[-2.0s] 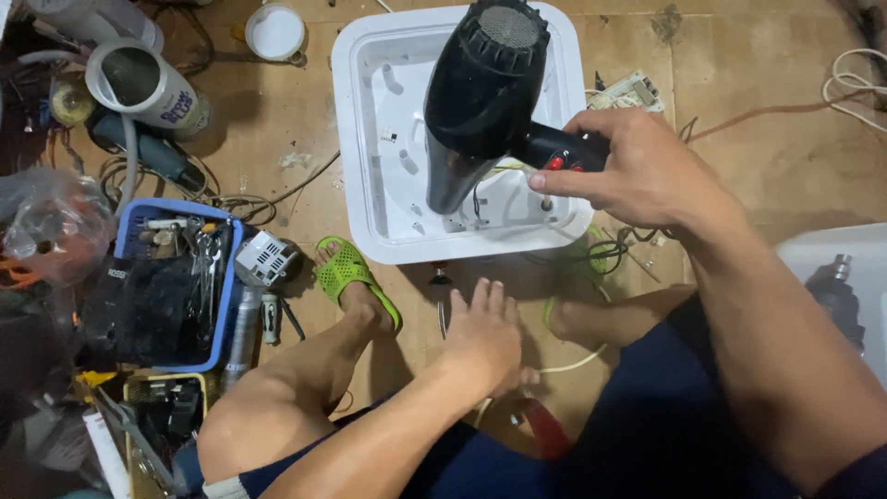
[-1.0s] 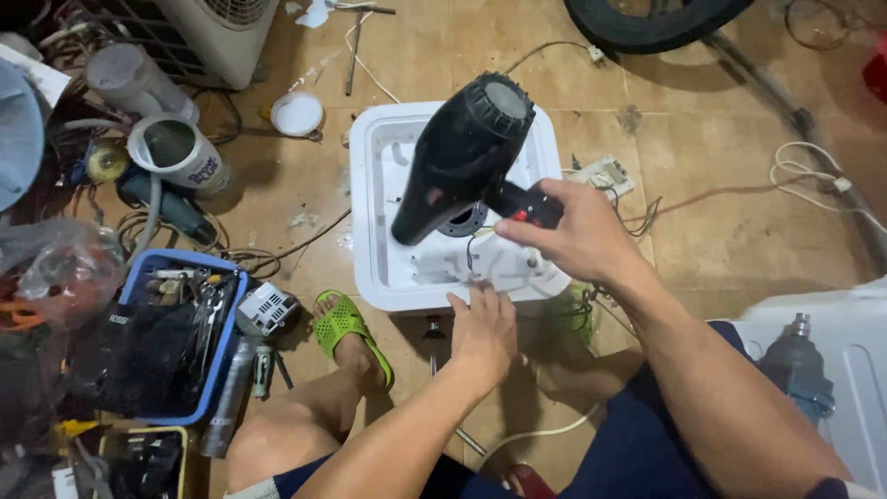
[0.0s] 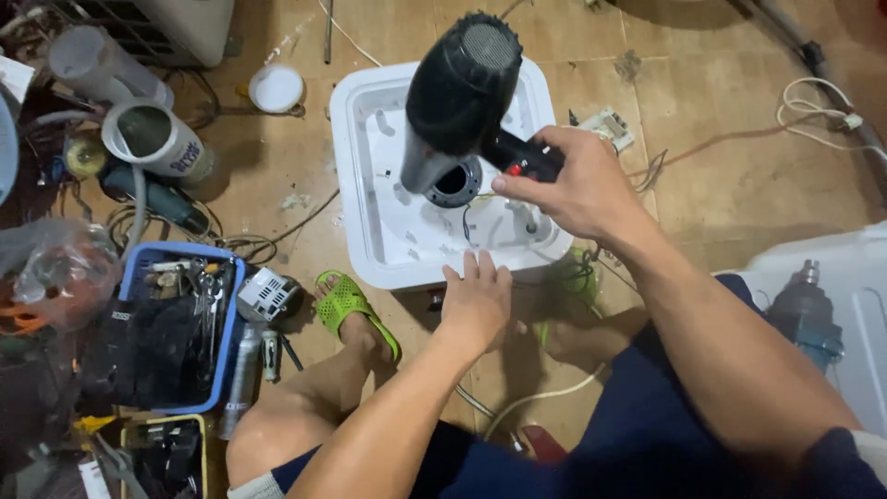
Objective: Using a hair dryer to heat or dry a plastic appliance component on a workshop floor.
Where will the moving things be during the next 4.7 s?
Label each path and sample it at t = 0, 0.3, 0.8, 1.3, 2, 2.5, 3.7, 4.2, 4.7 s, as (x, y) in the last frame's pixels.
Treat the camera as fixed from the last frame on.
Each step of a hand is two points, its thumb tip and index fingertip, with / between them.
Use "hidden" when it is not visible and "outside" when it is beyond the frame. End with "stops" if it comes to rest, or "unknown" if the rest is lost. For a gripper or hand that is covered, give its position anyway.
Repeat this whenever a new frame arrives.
black hair dryer: (464, 100) (472, 80) hidden hidden (507, 131) (490, 128) (454, 123) (460, 120) (432, 162)
left hand: (498, 329)/(501, 267) (595, 326)/(538, 132) (545, 236)/(443, 57) (626, 252)/(574, 103) (449, 296)/(415, 258) (441, 292)/(415, 259) (486, 304)/(460, 252) (485, 308)/(459, 251) (513, 323)/(491, 258)
right hand: (501, 180)/(522, 160) (535, 166)/(538, 158) (485, 65)/(489, 60) (566, 109)/(584, 103) (545, 200)/(561, 174) (527, 195)/(543, 175) (492, 195)/(515, 177) (498, 190)/(520, 171) (482, 225)/(500, 195)

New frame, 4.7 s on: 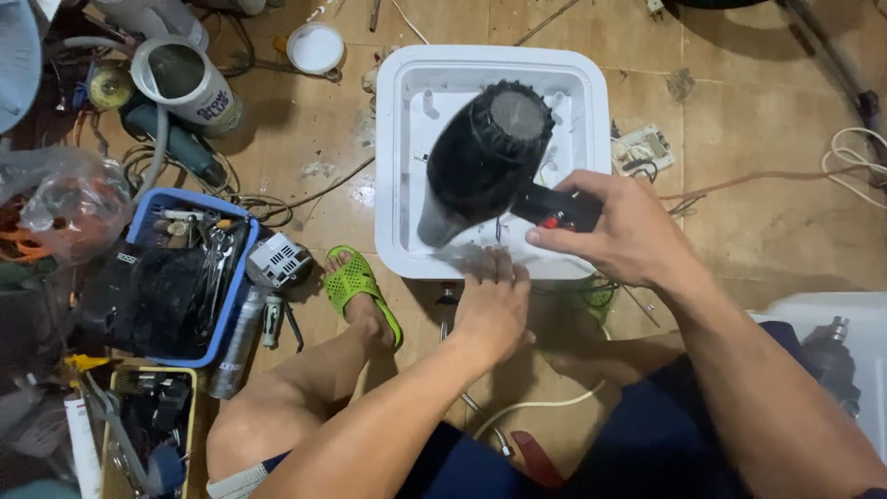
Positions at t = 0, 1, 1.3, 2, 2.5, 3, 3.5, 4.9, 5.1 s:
black hair dryer: (488, 161) (474, 162) (492, 135) (553, 108) (558, 116) (600, 88) (591, 95) (568, 82) (574, 95)
left hand: (534, 338)/(521, 267) (528, 344)/(519, 274) (525, 343)/(519, 278) (437, 296)/(428, 251) (448, 294)/(422, 258) (468, 291)/(437, 257) (462, 293)/(436, 258) (465, 296)/(442, 256) (476, 297)/(454, 259)
right hand: (530, 237)/(552, 207) (512, 234)/(535, 206) (523, 217)/(547, 194) (575, 197)/(599, 182) (582, 207)/(608, 193) (606, 181)/(641, 169) (603, 181)/(639, 160) (586, 175)/(618, 152) (590, 176)/(628, 152)

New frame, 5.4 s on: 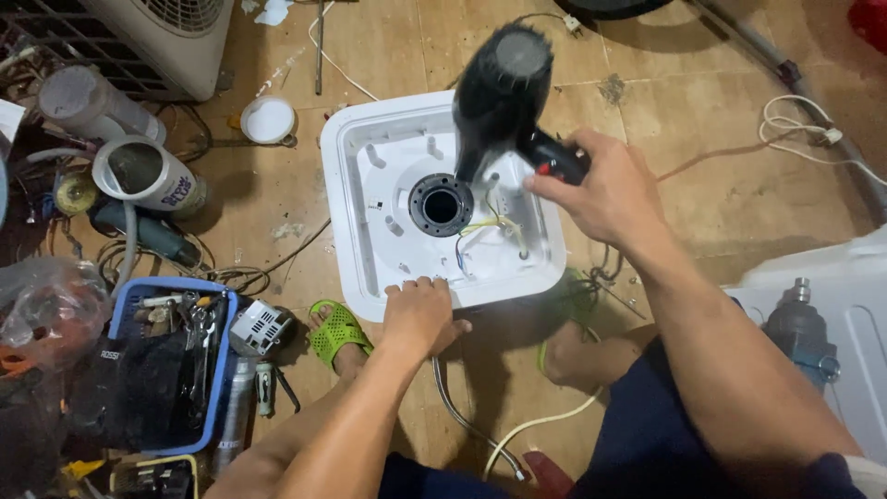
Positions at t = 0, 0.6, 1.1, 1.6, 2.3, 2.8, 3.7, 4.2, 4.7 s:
black hair dryer: (502, 100) (507, 91) (491, 127) (513, 91) (463, 152) (462, 149) (465, 147) (468, 144) (472, 140)
left hand: (464, 329)/(435, 295) (494, 295)/(456, 245) (552, 324)/(521, 269) (518, 287)/(466, 239) (562, 293)/(523, 261) (558, 316)/(514, 246) (554, 315)/(511, 244) (554, 315)/(512, 245) (549, 309)/(510, 252)
right hand: (523, 189)/(554, 163) (528, 183)/(558, 160) (525, 205)/(552, 178) (536, 181)/(563, 160) (512, 217)/(536, 183) (511, 217)/(532, 183) (515, 215)/(535, 179) (514, 213)/(537, 179) (519, 209)/(543, 178)

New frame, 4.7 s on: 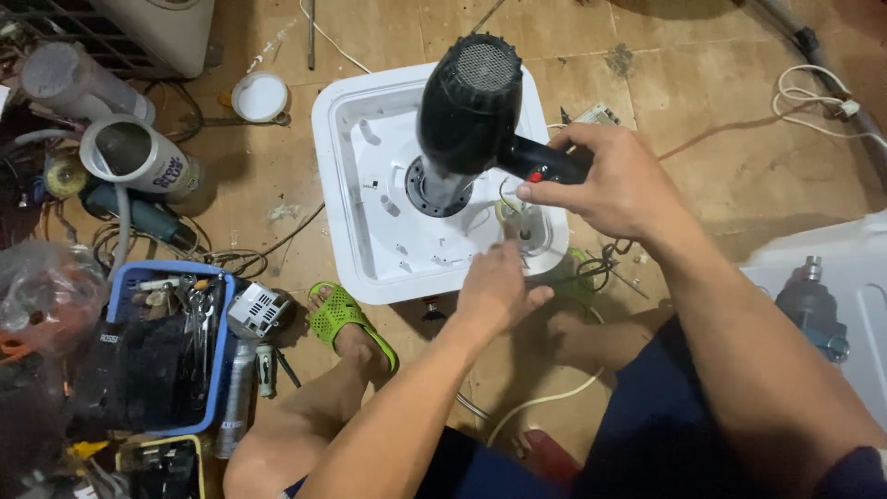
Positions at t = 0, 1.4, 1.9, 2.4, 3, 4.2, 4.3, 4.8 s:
black hair dryer: (471, 116) (489, 34) (456, 39) (424, 51) (427, 61) (501, 8) (503, 13) (555, 15)
left hand: (553, 293)/(512, 235) (456, 273)/(436, 249) (470, 273)/(449, 251) (462, 266)/(446, 243) (437, 250)/(415, 227) (427, 253)/(404, 226) (433, 257)/(409, 230) (455, 276)/(433, 250)
right hand: (521, 190)/(547, 156) (506, 126)/(536, 123) (472, 124)/(501, 115) (452, 125)/(479, 109) (458, 135)/(481, 118) (511, 107)/(542, 95) (518, 109)/(548, 94) (565, 114)/(597, 96)

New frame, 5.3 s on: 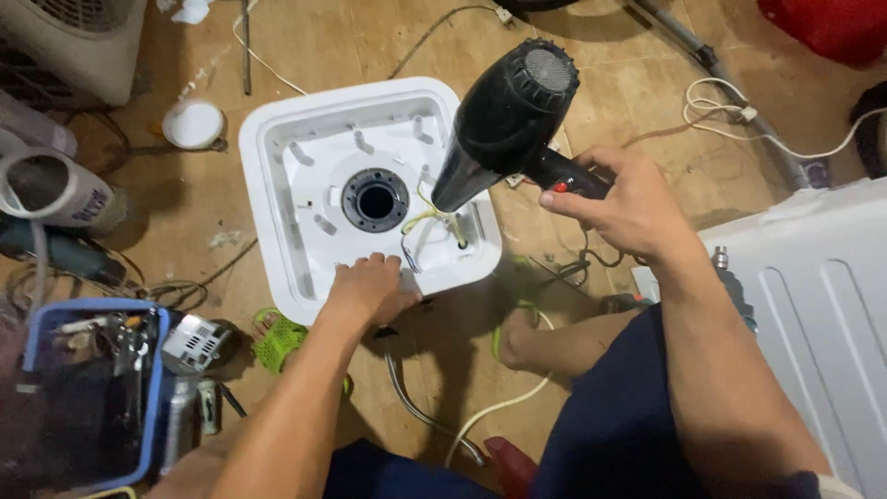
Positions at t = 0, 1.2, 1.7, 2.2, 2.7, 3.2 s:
black hair dryer: (510, 119) (491, 111) (442, 131) (428, 132) (407, 144) (403, 132)
left hand: (412, 296)/(394, 266) (415, 304)/(405, 267) (392, 306)/(391, 269) (385, 296)/(375, 267) (383, 314)/(377, 280) (385, 315)/(378, 277)
right hand: (542, 203)/(568, 178) (511, 201)/(537, 185) (485, 207)/(507, 189) (465, 212)/(490, 192) (446, 217)/(471, 197) (442, 212)/(470, 190)

